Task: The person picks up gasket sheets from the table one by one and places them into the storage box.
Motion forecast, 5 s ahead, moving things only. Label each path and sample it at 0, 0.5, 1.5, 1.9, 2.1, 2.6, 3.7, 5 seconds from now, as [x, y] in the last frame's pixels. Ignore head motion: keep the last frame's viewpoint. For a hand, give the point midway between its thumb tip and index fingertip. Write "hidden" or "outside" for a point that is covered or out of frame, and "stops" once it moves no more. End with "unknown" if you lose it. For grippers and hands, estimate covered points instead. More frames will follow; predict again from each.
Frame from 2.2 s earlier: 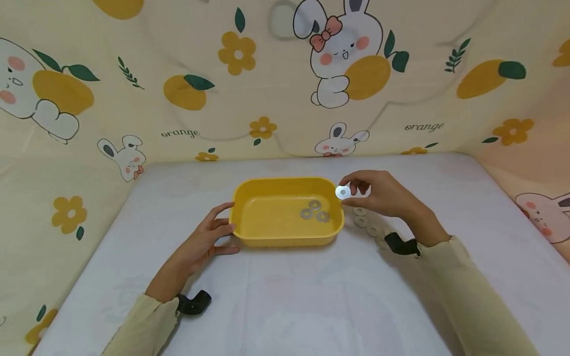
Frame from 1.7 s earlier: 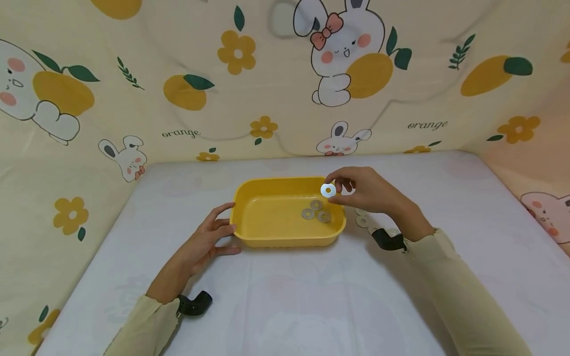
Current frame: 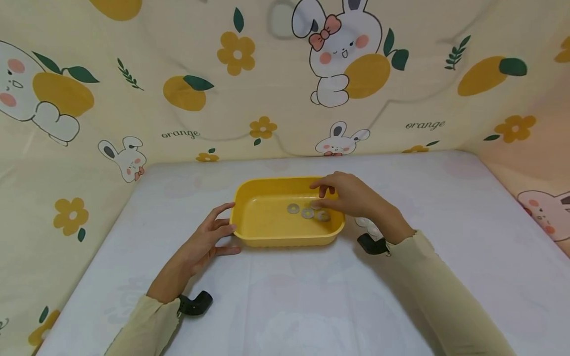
silver metal washer: [383, 240] [383, 240] [383, 240] [381, 236] [380, 235] [379, 225] stops
silver metal washer: [373, 229] [373, 229] [373, 229] [371, 226] [370, 225] [368, 217] stops
right hand: [319, 197] [365, 206] [390, 242] [388, 238] [387, 237] [387, 230] [400, 231] [401, 231]

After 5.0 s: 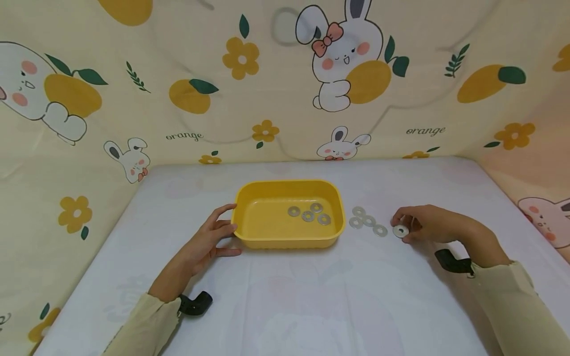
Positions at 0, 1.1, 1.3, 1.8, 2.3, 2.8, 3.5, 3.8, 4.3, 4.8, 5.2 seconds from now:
silver metal washer: [401, 231] [389, 214] [385, 214] [379, 208] [366, 197] [344, 193] [307, 188] [294, 193] [298, 197] [302, 195] [304, 206]
right hand: [402, 235] [393, 218] [389, 218] [383, 212] [368, 201] [347, 197] [310, 194] [299, 197] [303, 200] [306, 196] [306, 192]

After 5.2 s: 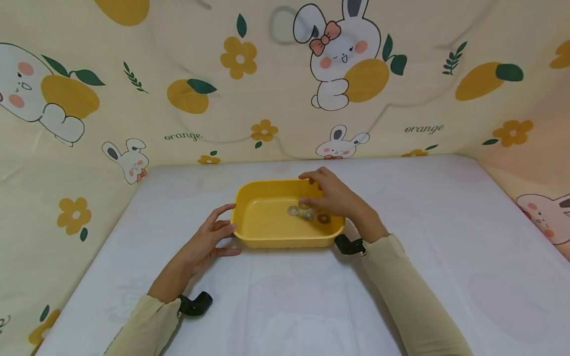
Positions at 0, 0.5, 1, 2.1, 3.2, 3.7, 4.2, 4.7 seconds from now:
silver metal washer: [379, 229] [379, 229] [379, 229] [381, 223] [387, 217] [386, 214] [386, 212] [381, 206]
right hand: [305, 191] [312, 192] [357, 204] [383, 223] [387, 218] [386, 217] [387, 216] [384, 209]

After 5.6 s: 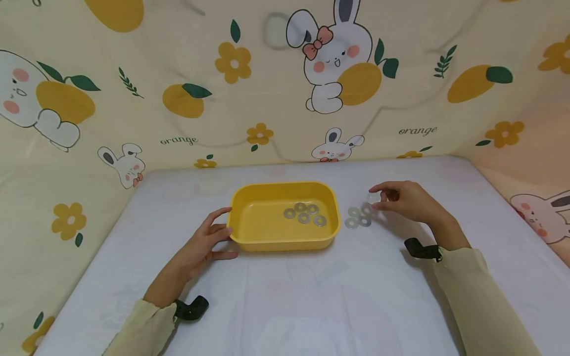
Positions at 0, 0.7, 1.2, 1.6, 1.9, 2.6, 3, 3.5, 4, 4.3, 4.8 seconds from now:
silver metal washer: [374, 198] [368, 196] [363, 195] [354, 192] [345, 193] [312, 191] [299, 182] [285, 181] [276, 216] stops
right hand: [377, 201] [370, 198] [366, 198] [356, 196] [347, 197] [315, 194] [303, 185] [288, 184] [279, 188] [289, 186] [339, 202]

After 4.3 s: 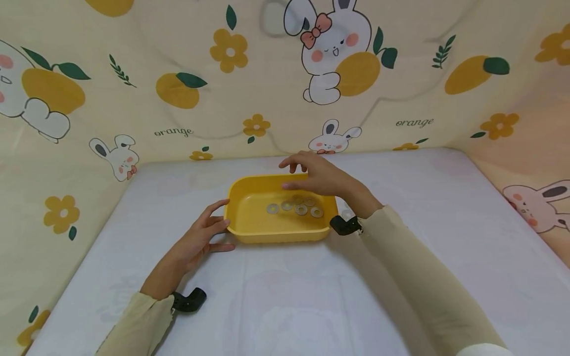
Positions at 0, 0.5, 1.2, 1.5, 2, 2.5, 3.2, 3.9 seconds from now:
right hand: [287, 179] [337, 195] [364, 212] [365, 213] [367, 219] stops

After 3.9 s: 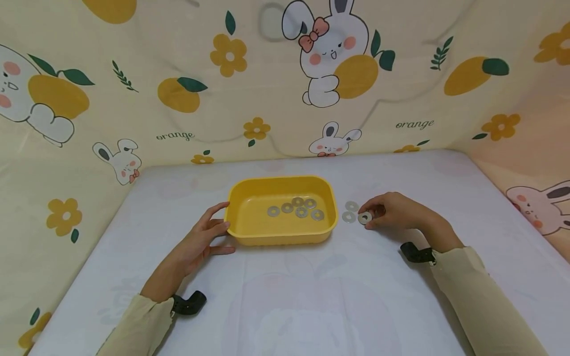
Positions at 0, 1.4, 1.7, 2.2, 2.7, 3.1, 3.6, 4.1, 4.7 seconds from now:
silver metal washer: [364, 218] [361, 205] [361, 202] [354, 190] [315, 183] [294, 199] [289, 216] stops
right hand: [367, 221] [365, 208] [364, 206] [357, 194] [318, 189] [298, 202] [293, 202] [307, 195] [356, 192]

